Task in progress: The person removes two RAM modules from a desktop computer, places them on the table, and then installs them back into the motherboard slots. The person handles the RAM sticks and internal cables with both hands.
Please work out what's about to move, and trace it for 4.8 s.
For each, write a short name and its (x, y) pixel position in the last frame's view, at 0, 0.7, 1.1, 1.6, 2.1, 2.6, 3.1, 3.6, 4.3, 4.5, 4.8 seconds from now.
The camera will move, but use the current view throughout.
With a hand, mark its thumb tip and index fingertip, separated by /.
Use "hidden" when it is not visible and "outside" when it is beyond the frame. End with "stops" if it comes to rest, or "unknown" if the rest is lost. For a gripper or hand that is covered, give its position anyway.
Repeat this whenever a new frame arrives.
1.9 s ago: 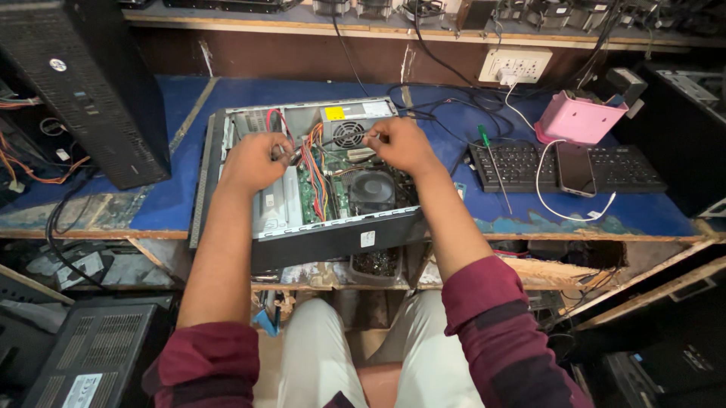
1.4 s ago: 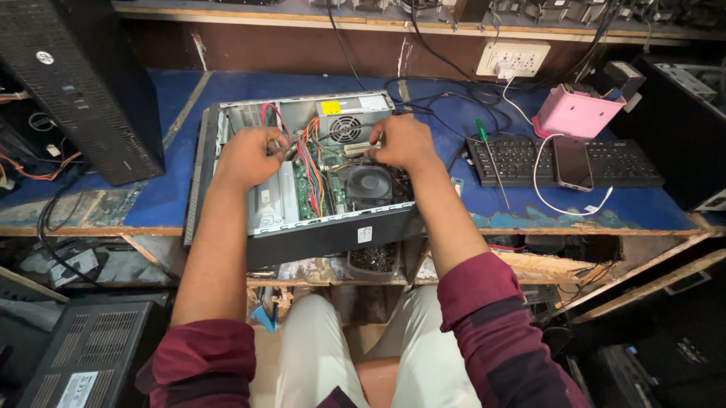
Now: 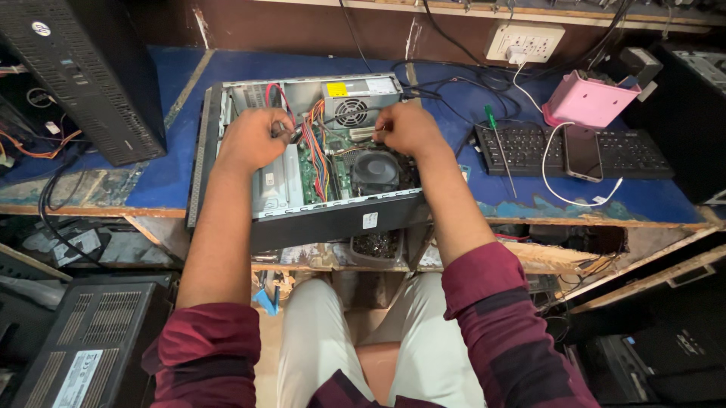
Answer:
left hand: (284, 139)/(289, 128) (284, 138)/(288, 128) (284, 138)/(289, 128) (282, 138)/(287, 128) (283, 138)/(289, 128) (284, 139)/(289, 129) (275, 129)/(275, 120) (262, 125)/(247, 110) (263, 132)/(254, 122) (269, 136)/(261, 122) (275, 138)/(261, 123)

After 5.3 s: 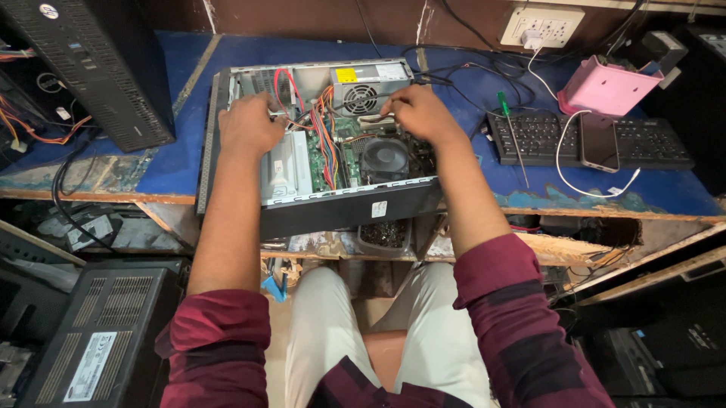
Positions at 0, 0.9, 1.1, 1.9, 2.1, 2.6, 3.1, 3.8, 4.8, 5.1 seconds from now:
right hand: (394, 106)/(385, 111) (386, 129)/(381, 127) (386, 131)/(381, 126) (386, 130)/(380, 126) stops

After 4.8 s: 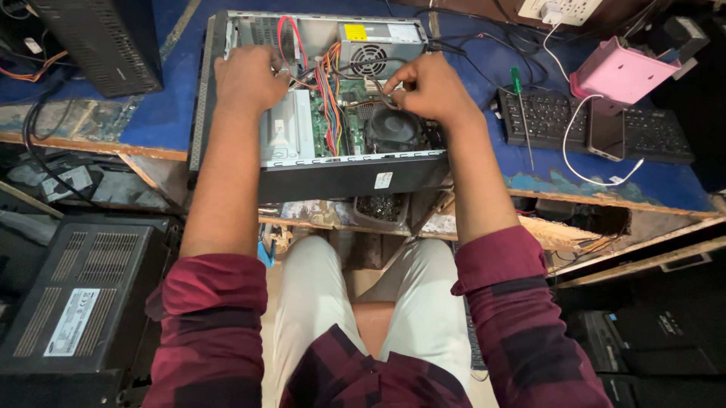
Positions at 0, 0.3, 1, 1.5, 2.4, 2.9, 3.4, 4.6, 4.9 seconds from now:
right hand: (399, 95)/(389, 88) (397, 90)/(391, 87) (414, 49)/(416, 46) (511, 111)/(511, 112) (497, 131)/(497, 123) stops

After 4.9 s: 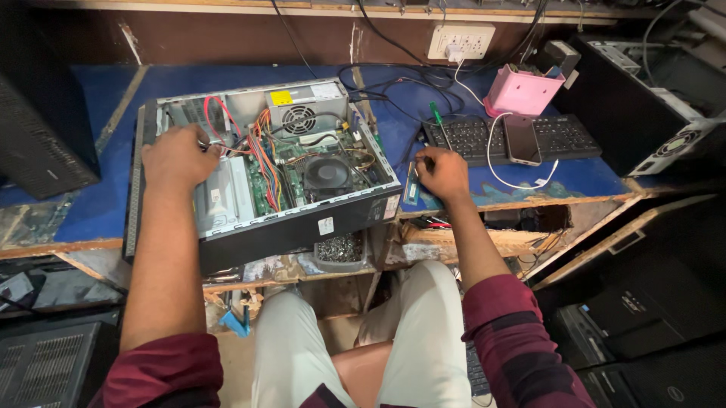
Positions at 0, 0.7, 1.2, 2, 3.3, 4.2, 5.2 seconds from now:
left hand: (217, 153)/(203, 142) (218, 152)/(203, 141) (219, 152)/(203, 143) (219, 152)/(203, 142) (218, 148)/(202, 138) (180, 144)/(175, 160) (183, 149)/(151, 148)
right hand: (420, 163)/(419, 157) (420, 164)/(419, 157) (420, 162)/(418, 155) (419, 163)/(417, 155) (415, 166)/(404, 156) (420, 170)/(414, 165) (415, 169)/(409, 164)

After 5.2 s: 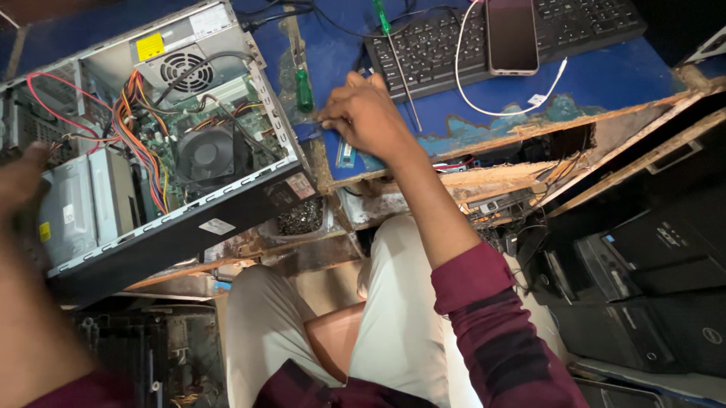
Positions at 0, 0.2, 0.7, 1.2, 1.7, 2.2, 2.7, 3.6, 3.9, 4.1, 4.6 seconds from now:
left hand: (54, 147)/(26, 150) (63, 142)/(20, 154) (49, 138)/outside (61, 154)/(0, 134) (87, 165)/(72, 151) (84, 167)/(69, 152) (85, 166)/(70, 153) (87, 166)/(73, 154) (88, 167)/(73, 152) (90, 167)/(74, 152) (90, 163)/(80, 153)
right hand: (332, 126)/(321, 122) (330, 128)/(318, 124) (320, 123)/(312, 119) (330, 100)/(343, 103) (332, 101)/(348, 108) (331, 102)/(346, 107) (332, 101)/(347, 108) (334, 97)/(349, 107) (337, 97)/(350, 108) (337, 94)/(346, 98) (360, 71)/(363, 33)

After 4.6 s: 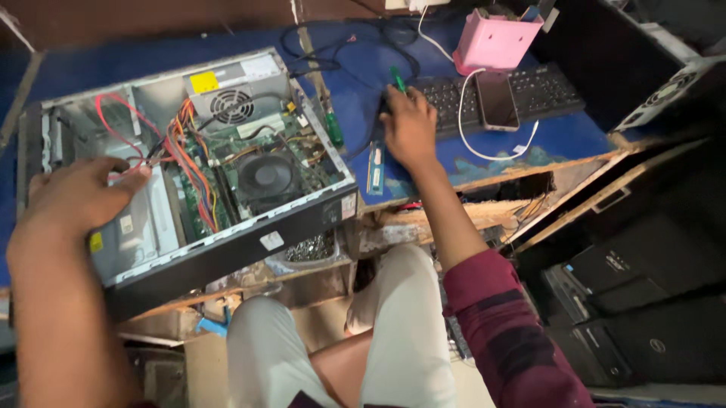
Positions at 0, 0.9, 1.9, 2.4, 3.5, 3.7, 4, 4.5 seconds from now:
internal power cable with black connector: (152, 153) (152, 155) (133, 159) (105, 166) (132, 156) (138, 163) (150, 152) (151, 153)
black USB cable: (369, 136) (369, 136) (383, 108) (355, 137) (349, 131) (350, 140) stops
left hand: (141, 178)/(122, 170) (143, 177)/(121, 169) (127, 179)/(117, 185) (111, 194)/(107, 208) (125, 169)/(117, 181) (129, 170)/(113, 179) (132, 170)/(110, 172) (129, 178)/(112, 182)
right hand: (385, 115)/(391, 87) (376, 122)/(385, 109) (350, 145)/(328, 131) (348, 140)/(343, 135) (338, 139)/(344, 127) (345, 123)/(359, 120) (412, 92)/(426, 85) (514, 118)/(535, 104)

